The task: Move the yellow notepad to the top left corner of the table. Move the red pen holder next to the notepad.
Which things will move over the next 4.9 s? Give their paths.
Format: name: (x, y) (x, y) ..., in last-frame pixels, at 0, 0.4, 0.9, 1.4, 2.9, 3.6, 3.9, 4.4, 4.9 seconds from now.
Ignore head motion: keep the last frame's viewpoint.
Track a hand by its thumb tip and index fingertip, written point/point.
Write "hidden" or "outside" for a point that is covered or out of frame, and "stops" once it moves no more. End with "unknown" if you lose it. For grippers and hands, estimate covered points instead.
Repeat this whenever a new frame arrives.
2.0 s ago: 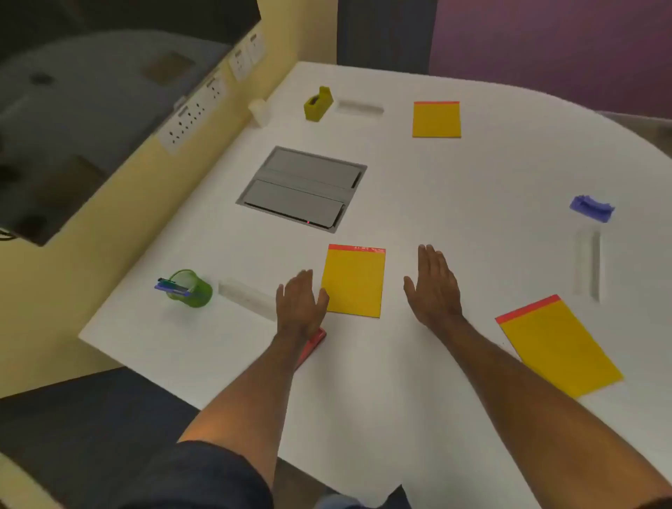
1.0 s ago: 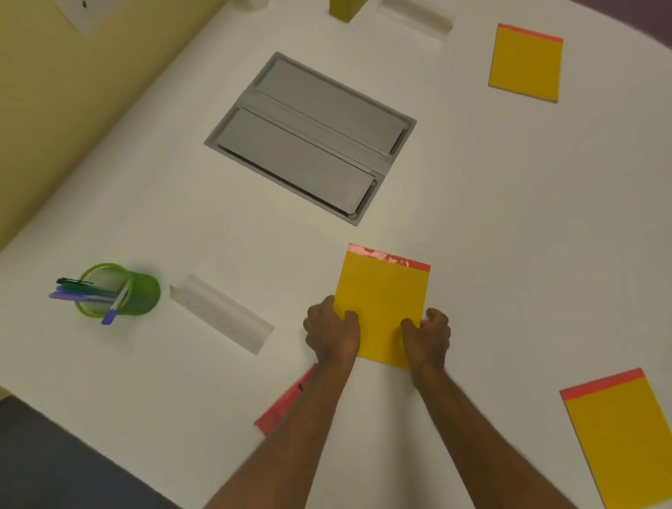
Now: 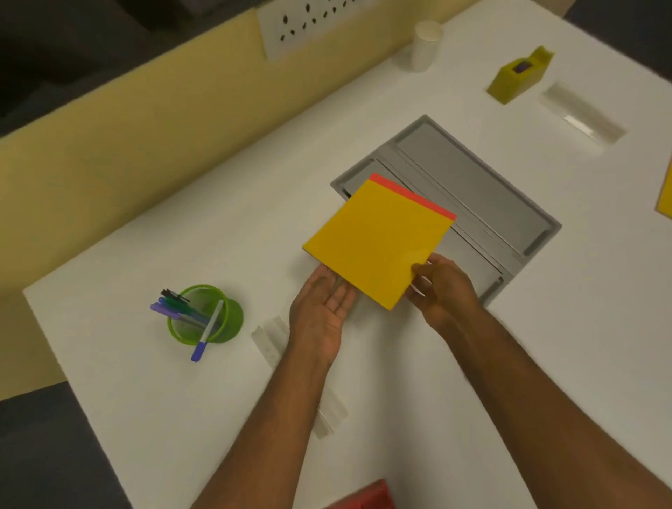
yellow notepad with red strip: (380, 240) (340, 180) (324, 147) (319, 144) (340, 126) stops
red pen holder tray: (364, 500) (364, 500) (364, 500) (364, 500) (364, 500) (364, 500) (364, 500) outside (376, 463)
left hand: (331, 278)/(330, 268) (315, 212)/(296, 200) (296, 176)/(280, 162) (296, 167)/(283, 157) (341, 185)/(323, 161) (378, 359)/(364, 319) (371, 503)/(351, 446) outside outside/(349, 485)
right hand: (416, 271)/(409, 254) (367, 205)/(363, 194) (359, 156)/(378, 140) (353, 160)/(361, 147) (374, 183)/(386, 157) (435, 393)/(450, 356) (432, 507)/(451, 459) outside (411, 480)/(409, 449)

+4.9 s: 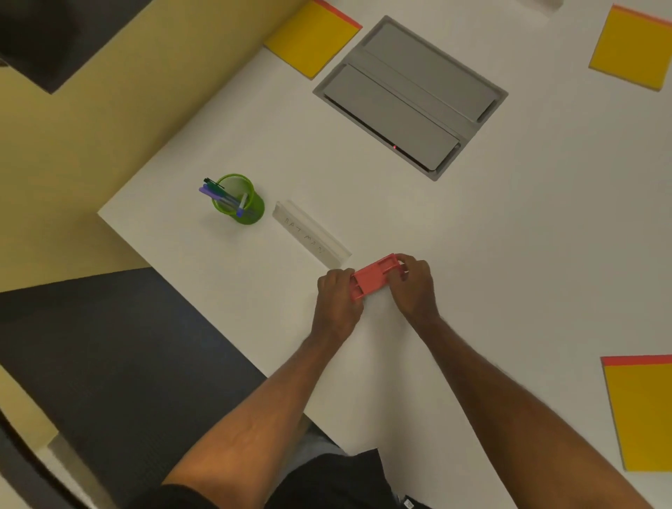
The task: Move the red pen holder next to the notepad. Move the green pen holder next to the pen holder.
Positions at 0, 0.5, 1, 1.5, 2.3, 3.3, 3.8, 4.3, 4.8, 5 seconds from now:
red pen holder tray: (374, 276) (355, 165) (301, 109) (279, 86) (273, 79) stops
left hand: (355, 297)/(355, 278) (323, 176)/(331, 145) (275, 98)/(269, 90) (258, 77)/(259, 68) (254, 79)/(249, 68) (303, 111)/(300, 102) (340, 219)/(336, 206) (288, 266)/(281, 253) (240, 236)/(223, 229) (244, 222)/(217, 215)
right hand: (395, 270)/(393, 257) (376, 162)/(378, 150) (319, 115)/(322, 111) (299, 92)/(295, 98) (292, 86)/(285, 78) (361, 160)/(367, 148) (375, 236)/(382, 222) (329, 262)/(334, 244) (274, 212)/(279, 192) (265, 200)/(265, 176)

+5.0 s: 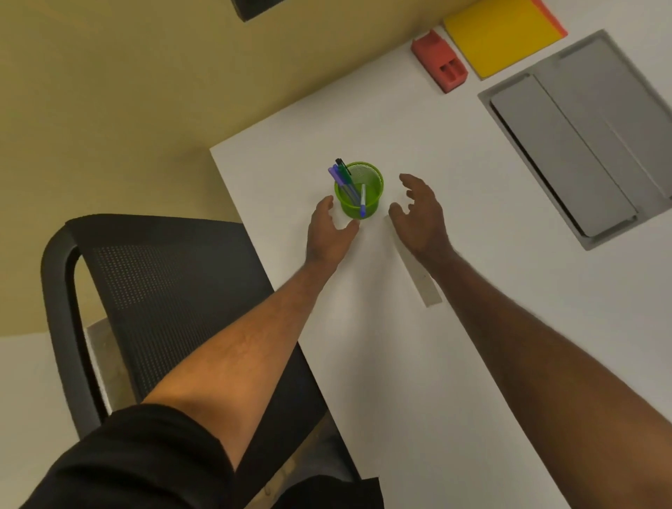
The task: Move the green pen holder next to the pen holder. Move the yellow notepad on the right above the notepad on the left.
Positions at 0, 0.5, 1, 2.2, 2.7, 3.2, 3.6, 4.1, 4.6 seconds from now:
green mesh pen holder with pens: (359, 190) (359, 189) (389, 154) (405, 63) (404, 70) stops
left hand: (359, 220)/(332, 199) (369, 212)/(342, 187) (398, 178)/(376, 148) (413, 85)/(390, 58) (457, 171)/(444, 149) (555, 364)/(554, 331) outside/(620, 498) outside outside
right hand: (395, 207)/(405, 179) (390, 208)/(380, 184) (416, 174)/(408, 147) (430, 83)/(432, 56) (499, 205)/(501, 182) (598, 403)/(607, 376) outside outside outside

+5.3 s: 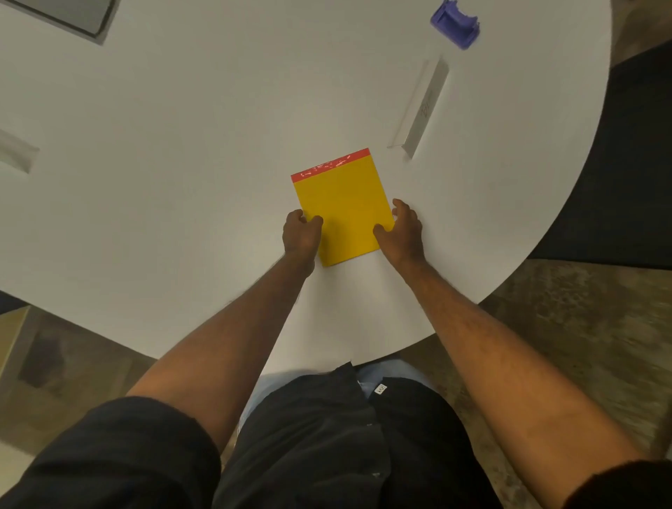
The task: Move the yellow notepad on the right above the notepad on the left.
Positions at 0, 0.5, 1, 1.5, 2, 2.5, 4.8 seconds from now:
yellow notepad with red strip: (343, 207) (348, 209) (297, 224) (193, 233) (100, 207) (15, 109) outside
left hand: (318, 219)/(301, 213) (309, 227)/(309, 205) (242, 244)/(243, 216) (93, 256)/(110, 246) outside/(2, 232) outside unknown
right hand: (378, 228)/(395, 202) (384, 222)/(381, 210) (328, 227)/(325, 220) (208, 248)/(214, 236) (111, 226)/(107, 212) (18, 121)/(23, 104) outside

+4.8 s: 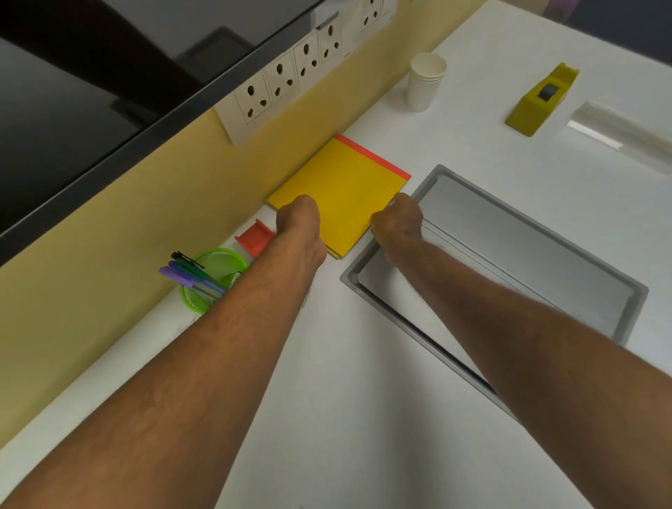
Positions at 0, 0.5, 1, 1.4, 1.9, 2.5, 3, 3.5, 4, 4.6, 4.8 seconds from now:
right hand: (381, 215)/(381, 210) (375, 218)/(379, 212) (401, 220)/(408, 199) (495, 345)/(505, 310) outside unknown

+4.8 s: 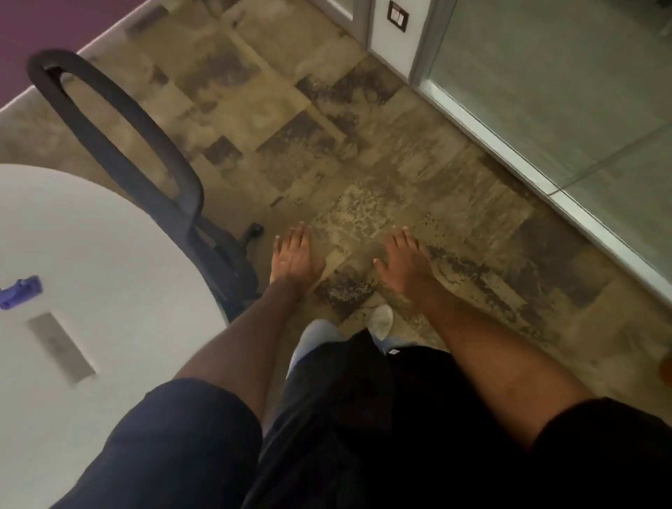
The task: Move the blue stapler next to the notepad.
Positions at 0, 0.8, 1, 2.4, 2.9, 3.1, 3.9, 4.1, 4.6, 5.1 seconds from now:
blue stapler: (19, 292) (19, 292) (19, 292) (19, 292) (19, 292) (19, 292) (19, 292) (19, 292) (13, 293) outside
left hand: (322, 257)/(306, 227) (268, 73)/(244, 63) (227, 53)/(201, 48) outside outside outside outside outside/(20, 270) outside/(20, 288) outside/(3, 282)
right hand: (378, 258)/(391, 232) (306, 62)/(311, 39) (269, 34)/(270, 12) outside outside outside outside outside outside outside

